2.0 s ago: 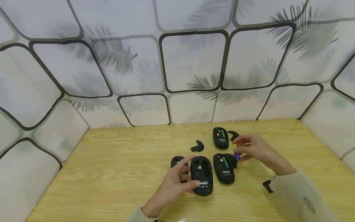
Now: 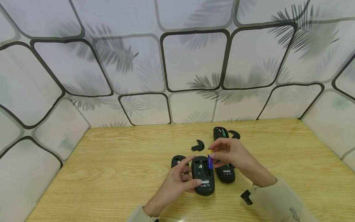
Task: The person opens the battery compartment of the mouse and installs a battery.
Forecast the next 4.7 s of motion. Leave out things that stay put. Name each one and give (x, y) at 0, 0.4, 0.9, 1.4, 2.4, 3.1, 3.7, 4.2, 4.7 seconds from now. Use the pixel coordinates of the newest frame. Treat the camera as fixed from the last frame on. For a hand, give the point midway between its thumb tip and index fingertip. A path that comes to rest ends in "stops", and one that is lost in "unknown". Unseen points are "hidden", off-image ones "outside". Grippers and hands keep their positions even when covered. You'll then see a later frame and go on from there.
black wireless mouse: (203, 176) (203, 175) (202, 176) (203, 176) (199, 170) (189, 151) (183, 140) (181, 139) hidden
blue and yellow battery: (210, 160) (207, 163) (207, 168) (207, 169) (203, 164) (192, 145) (186, 135) (185, 134) hidden
left hand: (198, 167) (198, 166) (199, 166) (199, 168) (194, 162) (182, 148) (176, 141) (176, 139) unknown
right hand: (208, 152) (206, 155) (204, 159) (201, 162) (200, 157) (196, 144) (190, 136) (188, 135) unknown

